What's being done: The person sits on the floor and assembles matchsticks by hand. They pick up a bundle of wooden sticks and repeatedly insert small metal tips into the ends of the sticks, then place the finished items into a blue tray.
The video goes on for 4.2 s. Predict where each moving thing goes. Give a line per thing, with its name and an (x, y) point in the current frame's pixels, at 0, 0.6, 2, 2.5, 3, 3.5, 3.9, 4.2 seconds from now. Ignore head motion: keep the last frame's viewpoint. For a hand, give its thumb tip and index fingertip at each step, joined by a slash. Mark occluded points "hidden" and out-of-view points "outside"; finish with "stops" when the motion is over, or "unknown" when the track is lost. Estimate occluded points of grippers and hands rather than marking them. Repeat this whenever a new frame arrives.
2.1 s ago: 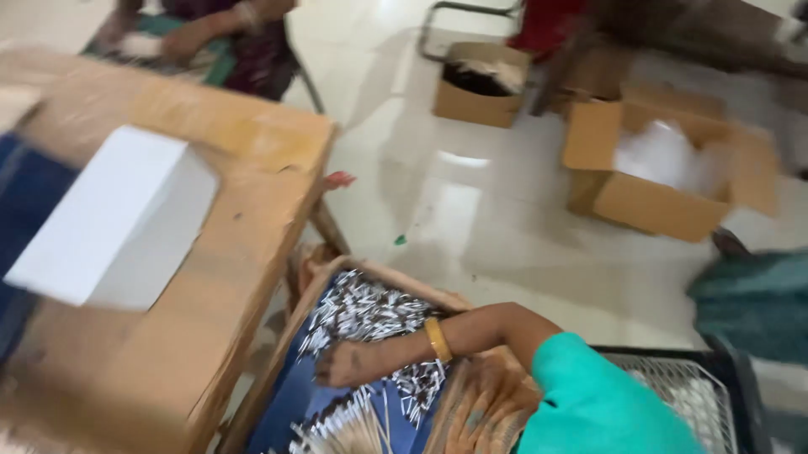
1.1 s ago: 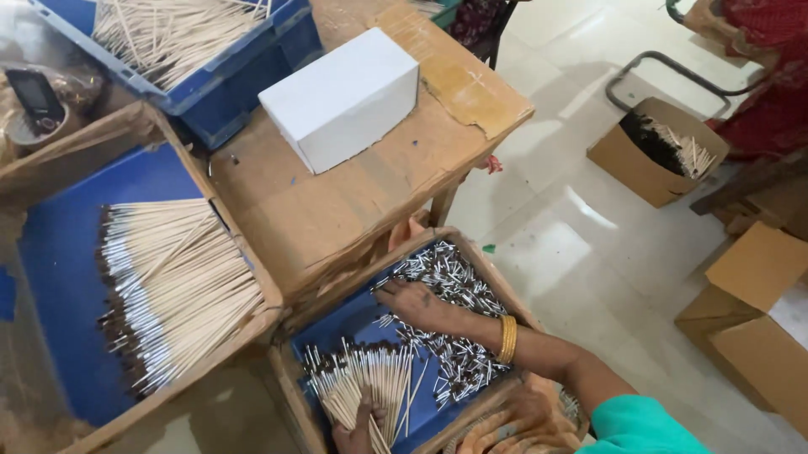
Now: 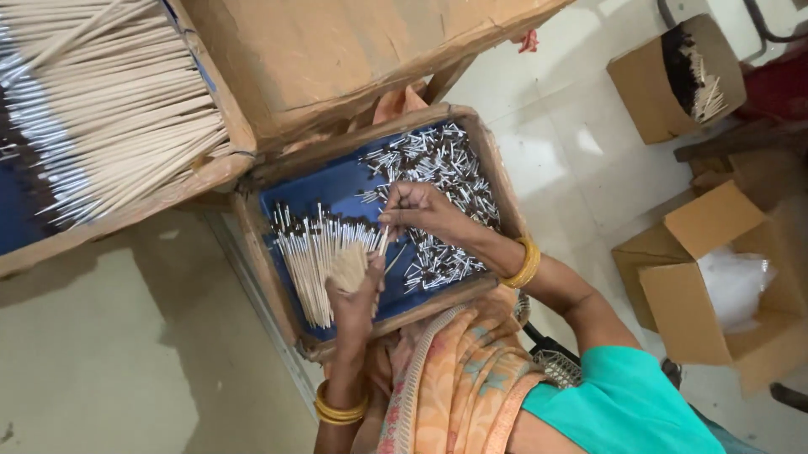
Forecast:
bundle of wooden sticks: (350, 269) (326, 286) (342, 274) (371, 273) (336, 281) (345, 275) (348, 263) (336, 278)
left hand: (378, 266)/(375, 257) (345, 281)/(345, 273) (365, 267)/(367, 256) (367, 279)/(361, 255) (360, 270)/(351, 256) (363, 264)/(370, 252) (370, 264)/(348, 260) (357, 277)/(357, 269)
right hand: (388, 217)/(393, 218) (373, 207)/(373, 199) (384, 205)/(385, 209) (376, 216)/(380, 220) (371, 200)/(371, 191) (378, 208)/(377, 212) (374, 220)/(377, 226) (389, 215)/(393, 208)

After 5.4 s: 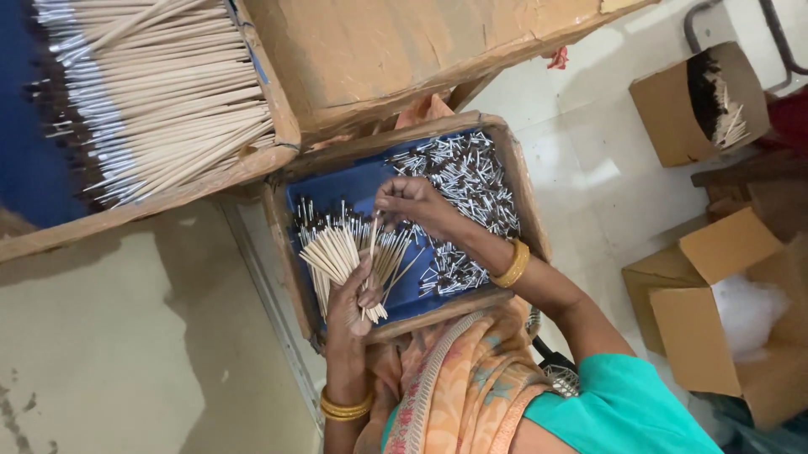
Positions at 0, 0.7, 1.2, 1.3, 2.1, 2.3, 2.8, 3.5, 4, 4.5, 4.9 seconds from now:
bundle of wooden sticks: (343, 265) (346, 272) (345, 268) (348, 269) (349, 272) (391, 284) (364, 281) (346, 274) (353, 271) (364, 280) (343, 266)
left hand: (366, 264)/(373, 254) (354, 273)/(351, 263) (368, 265)/(368, 266) (374, 265)/(373, 262) (380, 274)/(378, 263) (381, 291)/(377, 262) (373, 283)/(372, 267) (367, 270)/(369, 266) (381, 272)/(380, 263) (368, 287)/(365, 266) (370, 263)/(367, 249)
right hand: (381, 202)/(379, 206) (404, 199)/(391, 192) (390, 210)/(392, 206) (394, 209)/(392, 211) (398, 226)/(397, 231) (394, 228)/(395, 235) (389, 230)/(388, 234) (396, 189)/(398, 182) (398, 221)/(400, 220) (395, 203)/(396, 199) (387, 197)/(389, 188)

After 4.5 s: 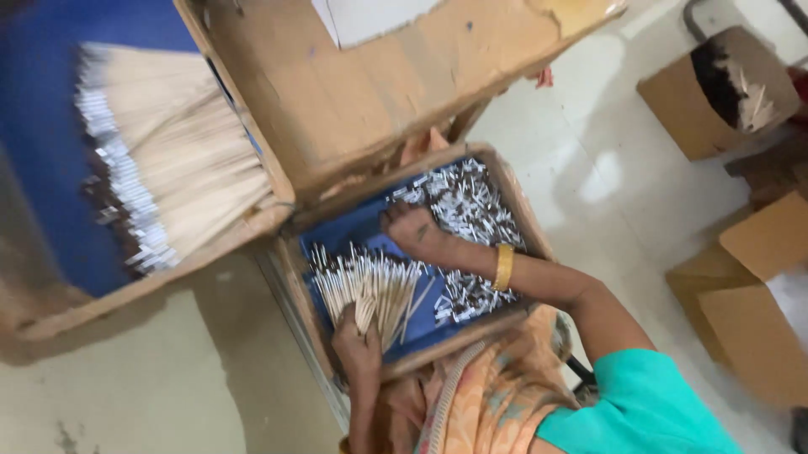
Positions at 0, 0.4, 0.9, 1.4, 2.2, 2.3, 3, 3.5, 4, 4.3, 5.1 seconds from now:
bundle of wooden sticks: (365, 311) (344, 300) (359, 304) (362, 309) (343, 302) (348, 302) (373, 306) (343, 309) (353, 300) (378, 302) (350, 295)
left hand: (371, 317)/(364, 298) (368, 294)/(365, 280) (377, 296)/(383, 284) (371, 312)/(363, 295) (369, 297)/(369, 286) (369, 297)/(372, 285) (371, 313)/(367, 293) (367, 302)/(364, 290) (379, 297)/(382, 286) (377, 313)/(373, 294) (377, 295)/(379, 300)
right hand: (387, 232)/(387, 228) (377, 228)/(378, 220) (393, 236)/(395, 242) (400, 237)/(394, 227) (380, 239)/(378, 236) (382, 236)/(379, 237) (383, 243)/(389, 247) (388, 211)/(385, 203) (385, 247)/(387, 249) (384, 250)/(387, 256) (389, 227)/(389, 227)

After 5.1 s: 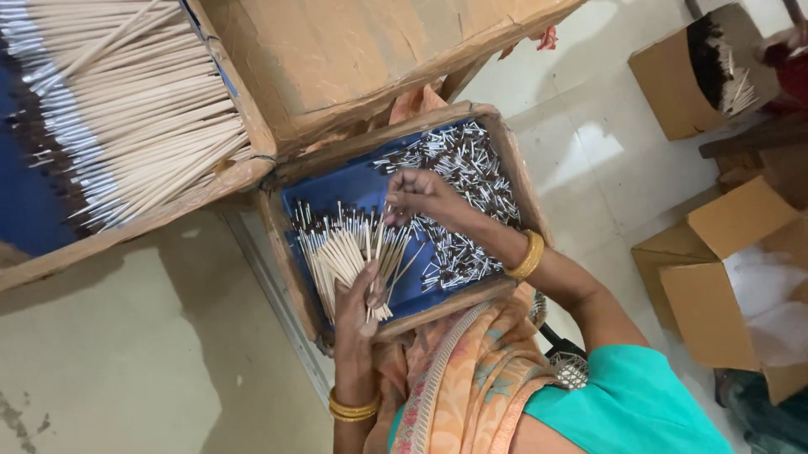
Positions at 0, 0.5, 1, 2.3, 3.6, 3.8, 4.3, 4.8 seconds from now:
bundle of wooden sticks: (346, 265) (362, 266) (363, 269) (366, 274) (343, 268) (343, 269) (351, 277) (349, 267)
left hand: (374, 266)/(376, 271) (381, 266)/(380, 262) (362, 282)/(357, 262) (364, 280)/(355, 261) (367, 267)/(372, 256) (374, 269)/(374, 259) (361, 284)/(358, 271) (375, 265)/(370, 255)
right hand: (392, 196)/(392, 196) (387, 214)/(391, 216) (374, 217)/(364, 200) (375, 209)/(378, 206) (386, 203)/(387, 210) (381, 219)/(383, 223) (387, 197)/(384, 189) (388, 197)/(390, 192)

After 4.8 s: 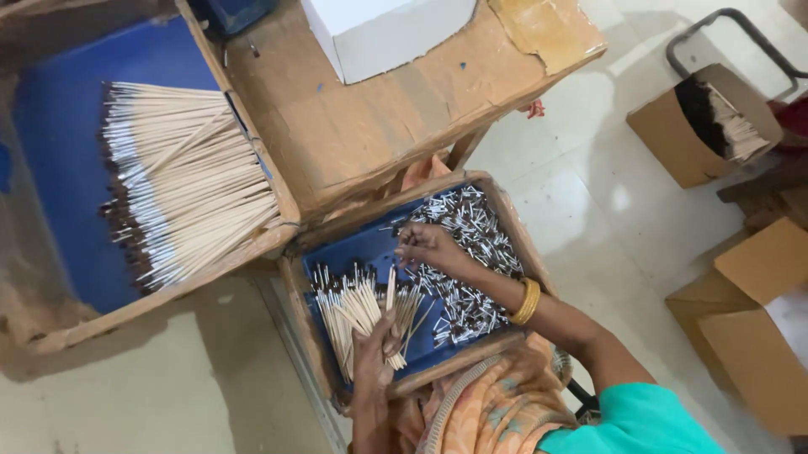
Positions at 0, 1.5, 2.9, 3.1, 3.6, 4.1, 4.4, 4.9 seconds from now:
bundle of wooden sticks: (366, 317) (351, 328) (395, 327) (395, 330) (361, 325) (371, 326) (364, 326) (370, 322)
left hand: (390, 314)/(385, 305) (372, 319)/(367, 306) (392, 334)/(395, 318) (393, 343)/(391, 326) (376, 332)/(379, 322) (384, 331)/(390, 323) (385, 323)/(386, 308) (389, 318)/(391, 306)
right hand: (401, 251)/(403, 246) (394, 264)/(385, 253) (416, 336)/(413, 332) (413, 280)/(415, 275) (407, 239)/(404, 228) (409, 263)/(412, 261) (403, 254)/(403, 250) (407, 262)/(407, 263)

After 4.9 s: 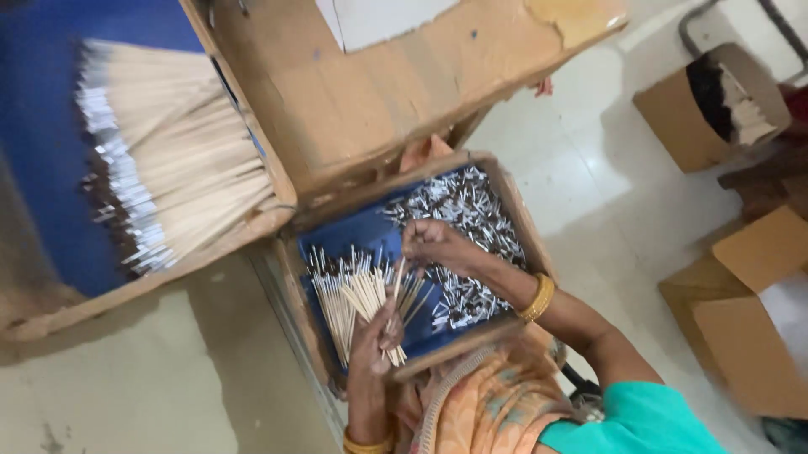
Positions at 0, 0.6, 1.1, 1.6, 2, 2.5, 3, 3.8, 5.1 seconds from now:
bundle of wooden sticks: (370, 306) (372, 297) (344, 304) (345, 301) (372, 296) (369, 292) (359, 312) (365, 301) (365, 303)
left hand: (389, 303)/(391, 290) (374, 312)/(370, 286) (356, 304)/(362, 294) (370, 301)/(366, 289) (388, 293)/(390, 282) (395, 294)/(395, 287) (373, 315)/(376, 305) (386, 302)/(395, 292) (386, 302)/(391, 289)
right hand: (407, 245)/(407, 246) (394, 233)/(397, 225) (406, 221)/(404, 216) (393, 223)/(396, 218) (406, 239)/(404, 243) (405, 252)/(409, 253) (389, 228)/(393, 223) (399, 241)/(399, 247) (396, 250)/(398, 253)

